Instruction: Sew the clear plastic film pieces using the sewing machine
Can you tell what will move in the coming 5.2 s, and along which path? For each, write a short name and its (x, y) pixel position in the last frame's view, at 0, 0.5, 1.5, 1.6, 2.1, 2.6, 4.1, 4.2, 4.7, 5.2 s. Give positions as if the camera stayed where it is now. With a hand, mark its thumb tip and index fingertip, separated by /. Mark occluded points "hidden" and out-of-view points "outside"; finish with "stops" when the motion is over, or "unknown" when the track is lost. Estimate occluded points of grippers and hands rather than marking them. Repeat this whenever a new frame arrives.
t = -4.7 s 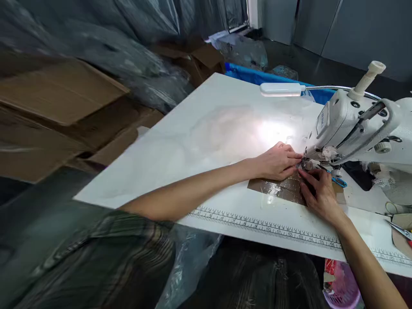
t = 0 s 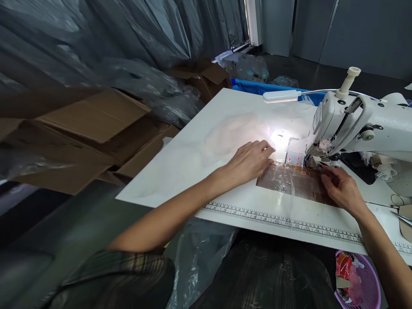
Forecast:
clear plastic film piece: (293, 180) (297, 188) (284, 176) (283, 173) (294, 175) (291, 172) (292, 175) stops
left hand: (271, 158)/(272, 155) (300, 185)/(300, 185) (296, 164)/(293, 165) (297, 157)/(297, 156) (293, 185)/(292, 186) (295, 175)/(296, 179) (292, 181)/(291, 184) stops
right hand: (321, 175)/(318, 170) (320, 179)/(314, 174) (301, 180)/(304, 187) (303, 176)/(303, 179) (305, 173)/(298, 169) (312, 169)/(305, 167) (308, 186)/(296, 181) (308, 187)/(295, 181) (308, 179)/(299, 170) (311, 181)/(298, 172)

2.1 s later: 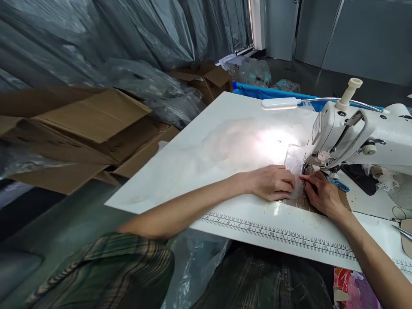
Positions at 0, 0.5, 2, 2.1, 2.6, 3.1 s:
left hand: (291, 195)/(291, 196) (293, 185)/(295, 188) (291, 191)/(289, 193) stops
right hand: (304, 182)/(297, 177) (311, 178)/(304, 175) (307, 197)/(294, 190) (307, 197)/(294, 190) (307, 189)/(298, 178) (310, 191)/(297, 181)

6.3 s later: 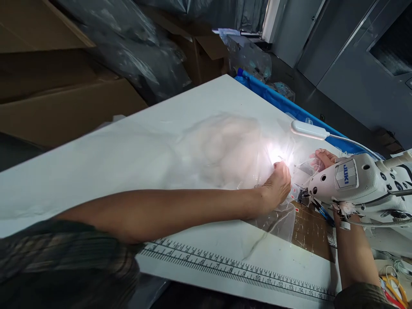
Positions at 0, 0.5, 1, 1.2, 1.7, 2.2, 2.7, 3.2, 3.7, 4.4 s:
clear plastic film piece: (310, 165) (316, 170) (323, 176) stops
clear plastic film piece: (277, 215) (274, 210) (273, 202) (275, 207) (287, 216) (288, 217) (293, 217) (290, 213) (290, 216) (295, 218)
left hand: (284, 183)/(280, 179) (295, 174)/(292, 176) (284, 169)/(295, 170) (288, 181)/(294, 183) (290, 224)/(294, 210) (287, 227)/(283, 227) (297, 217)/(296, 218) (288, 229)/(286, 227) (290, 225)/(289, 226) (298, 221)/(300, 221)

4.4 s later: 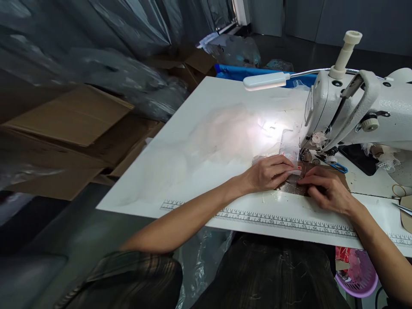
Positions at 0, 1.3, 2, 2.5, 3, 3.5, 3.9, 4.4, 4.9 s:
clear plastic film piece: (292, 172) (292, 174) (289, 173) (290, 172) (289, 172) (291, 171) (291, 169) (292, 159) (293, 159)
left hand: (291, 172)/(296, 172) (290, 183)/(291, 184) (292, 197)/(293, 175) (292, 192)/(291, 172) (292, 191)/(289, 172) (295, 176)/(292, 169) (294, 172)/(293, 165) (295, 165)/(294, 159) (296, 164)/(295, 158)
right hand: (307, 184)/(293, 182) (309, 180)/(295, 176) (307, 189)/(290, 185) (306, 188)/(291, 184) (307, 188)/(291, 185) (307, 188)/(291, 184) (306, 186)/(291, 181) (307, 177)/(295, 170) (307, 176)/(295, 170)

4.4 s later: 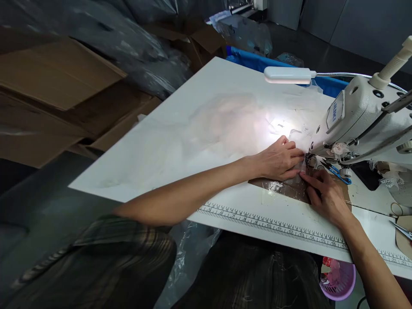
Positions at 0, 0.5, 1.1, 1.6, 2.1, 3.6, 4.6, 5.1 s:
clear plastic film piece: (297, 163) (298, 163) (298, 163) (299, 162) (298, 158) (300, 153) stops
blue-handled thread snips: (337, 173) (337, 173) (337, 173) (337, 173) (337, 173) (337, 173) (329, 169) (328, 168)
left hand: (299, 170)/(298, 163) (300, 169)/(300, 162) (301, 171)/(302, 163) (301, 169)/(302, 159) (295, 180)/(292, 181) (293, 180)/(296, 171) (298, 176)/(298, 159) (302, 154)/(303, 154)
right hand: (310, 184)/(298, 175) (310, 183)/(298, 174) (310, 183)/(298, 175) (311, 182)/(298, 174) (311, 182)/(299, 173) (310, 179)/(302, 169) (326, 174)/(323, 172) (330, 180)/(322, 176)

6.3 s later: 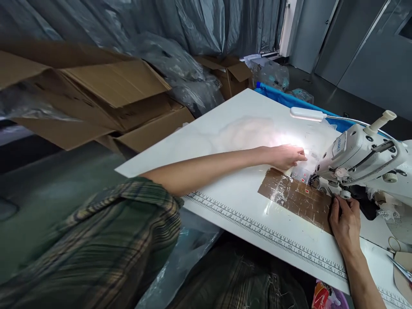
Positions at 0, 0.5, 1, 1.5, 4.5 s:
clear plastic film piece: (300, 160) (279, 188) (276, 184) (275, 185) hidden
blue-handled thread snips: (335, 196) (304, 193) (295, 191) (292, 192) (346, 208)
left hand: (294, 161)/(302, 162) (284, 190)/(284, 182) (278, 195)/(282, 189) (277, 196)/(280, 192) unknown
right hand: (335, 200)/(331, 198) (304, 195)/(302, 203) (294, 185)/(302, 203) (290, 187)/(298, 204) (338, 209)/(336, 203)

